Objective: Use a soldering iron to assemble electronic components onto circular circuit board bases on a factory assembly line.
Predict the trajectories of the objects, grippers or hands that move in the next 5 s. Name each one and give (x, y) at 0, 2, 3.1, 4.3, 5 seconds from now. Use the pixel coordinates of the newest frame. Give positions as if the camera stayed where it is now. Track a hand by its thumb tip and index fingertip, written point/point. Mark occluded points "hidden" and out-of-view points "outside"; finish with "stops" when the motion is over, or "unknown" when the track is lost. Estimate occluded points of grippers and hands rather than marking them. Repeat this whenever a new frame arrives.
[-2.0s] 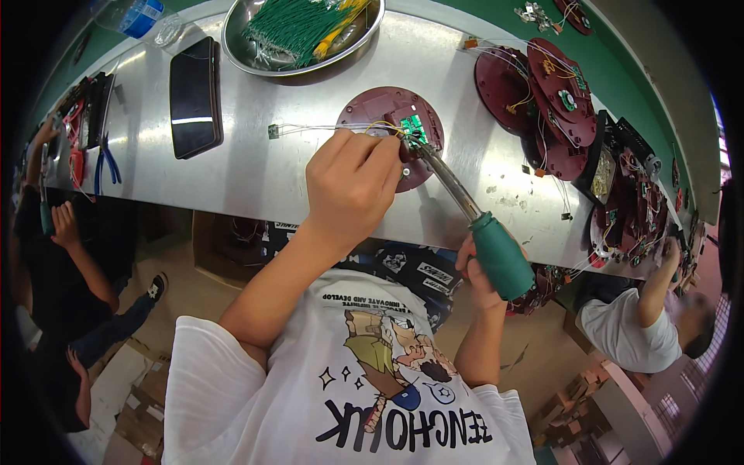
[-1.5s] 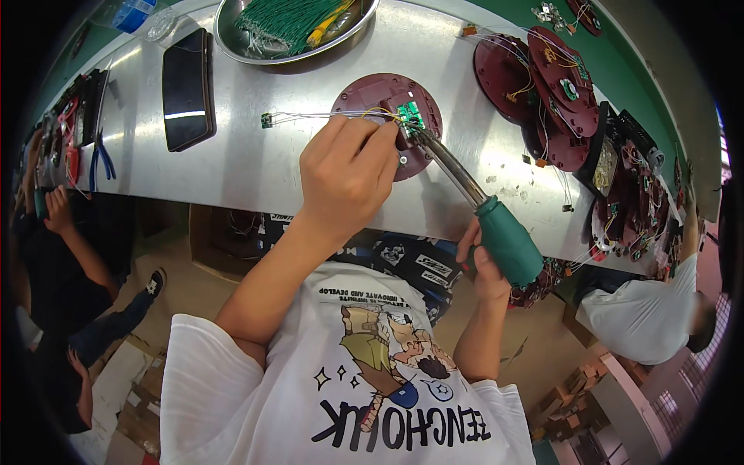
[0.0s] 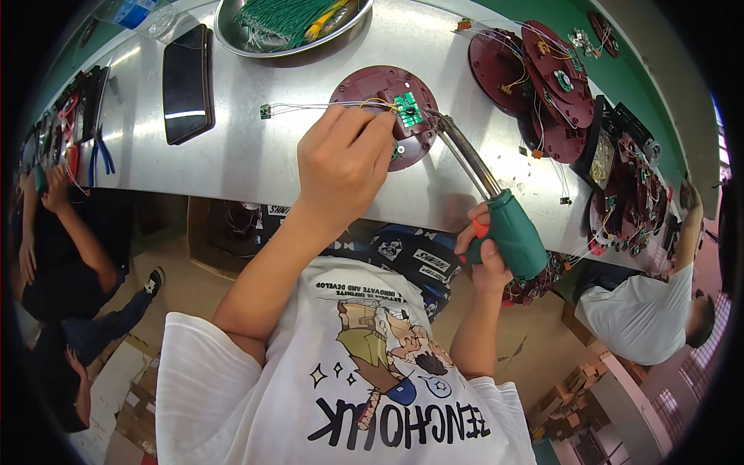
green soldering gun: (507, 216) (489, 223) (501, 222) (555, 212) (561, 216)
maroon round circuit base: hidden hidden hidden outside (386, 110)
left hand: (383, 132)/(390, 121) (370, 135)/(381, 122) (377, 132)/(381, 128) outside (391, 106)/(420, 97)
right hand: (484, 245)/(479, 213) (469, 245)/(468, 213) (477, 248)/(477, 215) (539, 226)/(528, 206) (548, 225)/(537, 204)

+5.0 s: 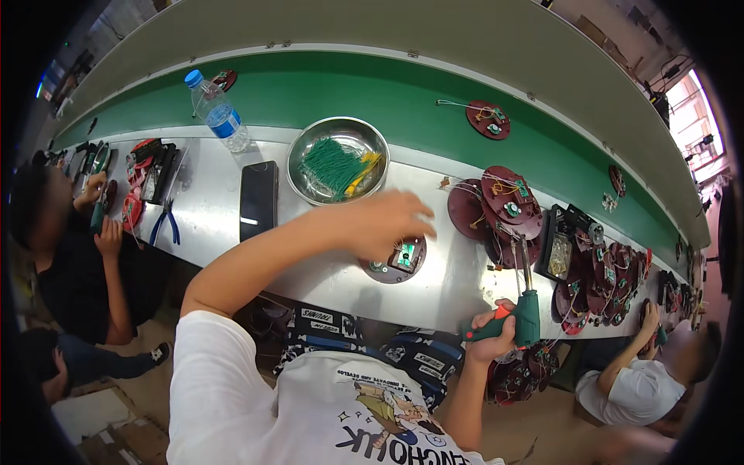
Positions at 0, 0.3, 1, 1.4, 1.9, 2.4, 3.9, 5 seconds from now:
green soldering gun: (527, 307) (525, 305) (498, 311) (456, 322) (460, 318) (468, 320) (469, 319) (460, 320)
left hand: (396, 244)/(415, 237) (353, 164)/(349, 163) (376, 222)/(379, 218) (386, 258)/(388, 253) (386, 259)/(389, 253) (386, 258)/(390, 252) (387, 256)/(390, 251) (382, 261)/(388, 255)
right hand: (515, 316)/(507, 302) (513, 316)/(504, 303) (483, 334)/(478, 311) (443, 338)/(447, 319) (446, 337)/(449, 319) (450, 337)/(454, 315) (454, 334)/(453, 315) (444, 335)/(450, 312)

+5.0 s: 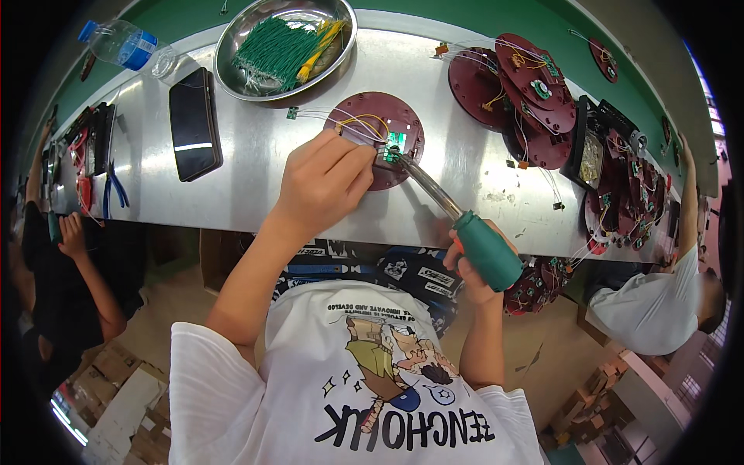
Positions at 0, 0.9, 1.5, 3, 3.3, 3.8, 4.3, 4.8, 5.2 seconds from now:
green soldering gun: (474, 235) (485, 232) (550, 223) (556, 215) (557, 216) (556, 214) stops
right hand: (456, 256)/(461, 223) (466, 255)/(464, 230) (529, 250)/(517, 220) (543, 230)/(527, 209) stops

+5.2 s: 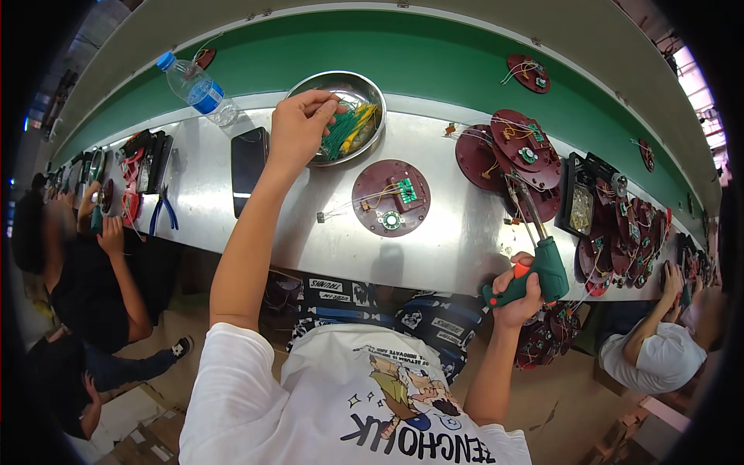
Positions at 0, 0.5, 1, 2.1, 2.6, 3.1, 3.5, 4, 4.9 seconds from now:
green soldering gun: (548, 256) (540, 258) (484, 267) (482, 257) (480, 266) (479, 273) (467, 275) (466, 273) (469, 268)
left hand: (335, 101)/(339, 99) (345, 114)/(347, 114) (392, 202)/(392, 196) (392, 202)/(392, 195) (388, 204)/(388, 197) (365, 205)/(371, 190) (384, 207)/(388, 192) (387, 206)/(388, 200) (388, 206)/(389, 199)
right hand: (537, 274)/(522, 260) (529, 279)/(517, 262) (466, 289)/(467, 271) (464, 282)/(468, 262) (462, 290)/(464, 265) (458, 293)/(461, 271) (451, 293)/(454, 272) (447, 294)/(451, 276) (451, 291)/(451, 278)

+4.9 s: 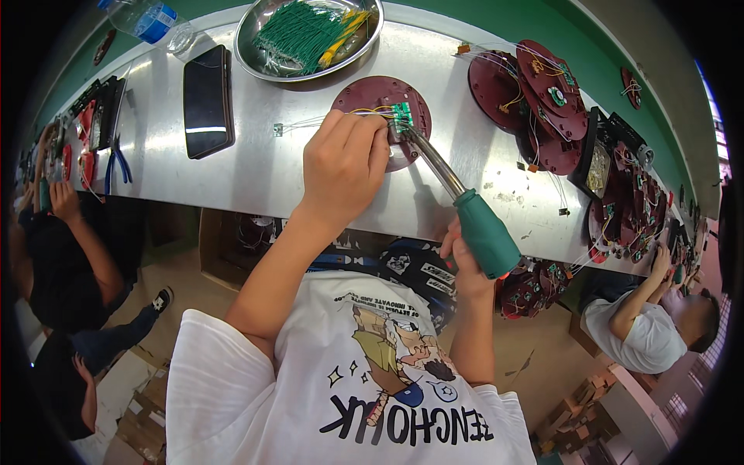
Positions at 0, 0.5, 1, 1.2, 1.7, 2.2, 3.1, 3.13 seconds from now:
green soldering gun: (474, 215) (525, 227) (554, 213) (559, 217) (552, 239) (541, 224) (548, 212) (547, 214)
maroon round circuit base: (381, 123) (381, 123) (381, 123) (395, 120) outside outside stops
maroon round circuit base: outside outside outside outside outside outside (401, 106) (398, 107)
left hand: (380, 133)/(383, 124) (382, 132)/(382, 123) (378, 136)/(382, 128) (383, 135)/(387, 110) outside outside (398, 95)/(369, 71) (397, 100)/(366, 75)
right hand: (452, 240)/(453, 224) (502, 252)/(496, 223) (542, 233)/(526, 211) (543, 237)/(530, 212) (532, 246)/(527, 223) (520, 231)/(517, 213) (536, 219)/(528, 202) (534, 218)/(526, 200)

